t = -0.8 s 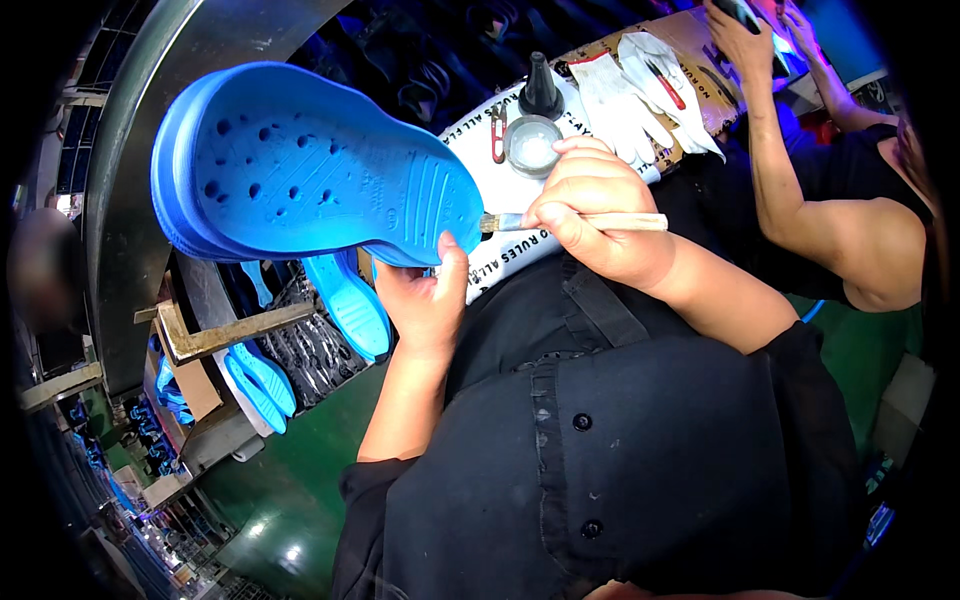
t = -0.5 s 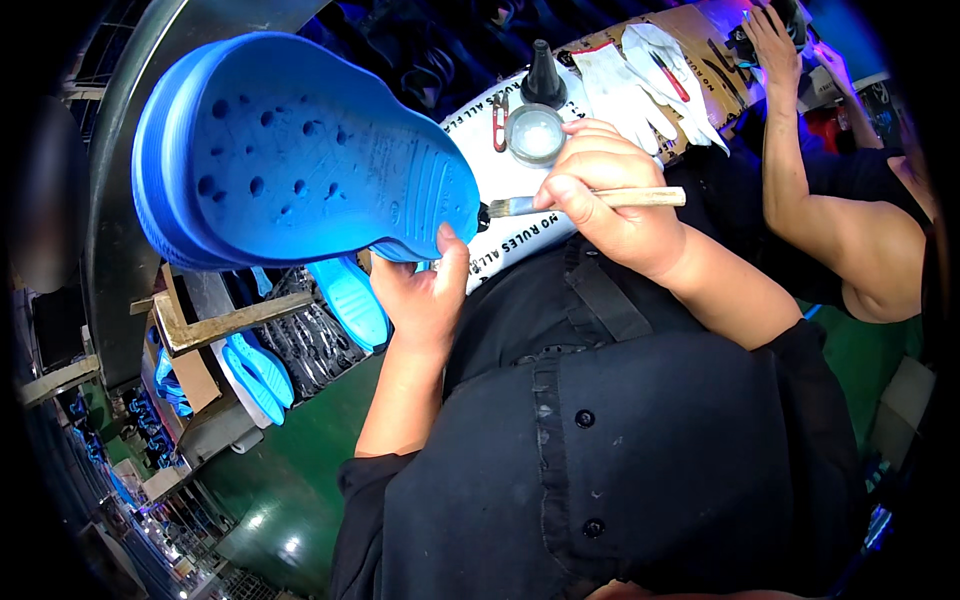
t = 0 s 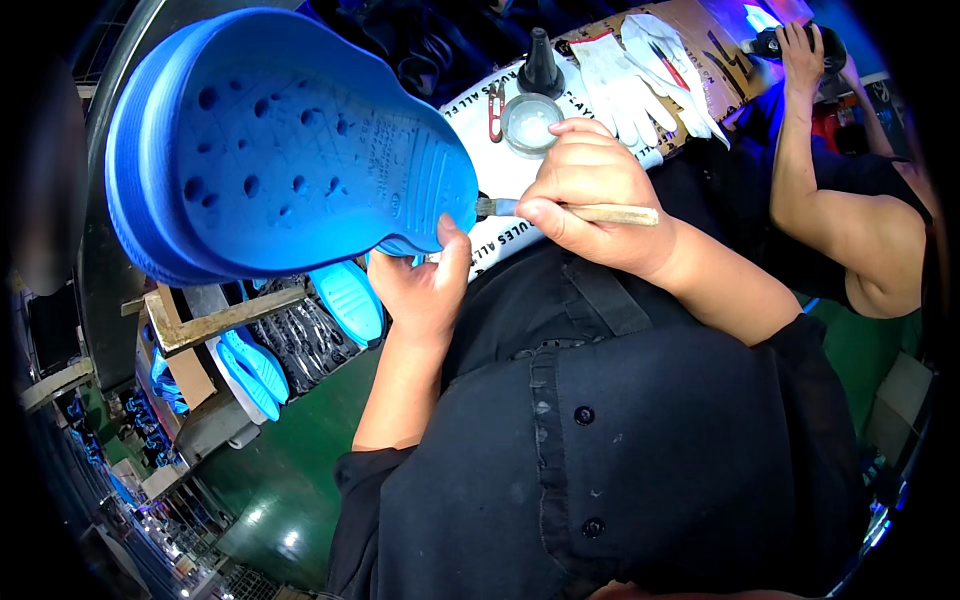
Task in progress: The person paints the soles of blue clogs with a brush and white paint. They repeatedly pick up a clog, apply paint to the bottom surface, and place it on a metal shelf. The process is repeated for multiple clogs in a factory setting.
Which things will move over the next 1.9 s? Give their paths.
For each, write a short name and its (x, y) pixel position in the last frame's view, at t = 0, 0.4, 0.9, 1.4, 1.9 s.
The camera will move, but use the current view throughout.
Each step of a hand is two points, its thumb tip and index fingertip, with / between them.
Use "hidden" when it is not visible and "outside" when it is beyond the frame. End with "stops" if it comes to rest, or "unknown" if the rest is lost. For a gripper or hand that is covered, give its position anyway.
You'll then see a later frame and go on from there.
stack of blue clog soles: (282, 150) (272, 169) (285, 194) (266, 199) hidden
wooden-handled paintbrush: (570, 211) (578, 214) (589, 195) (635, 179) (780, 140)
left hand: (447, 225)/(410, 199) (449, 225)/(395, 194) (447, 226)/(437, 206) (433, 224)/(391, 200) unknown
right hand: (533, 208)/(539, 205) (539, 209)/(550, 211) (543, 194)/(555, 196) (602, 158)/(602, 173) (797, 122)/(765, 128)

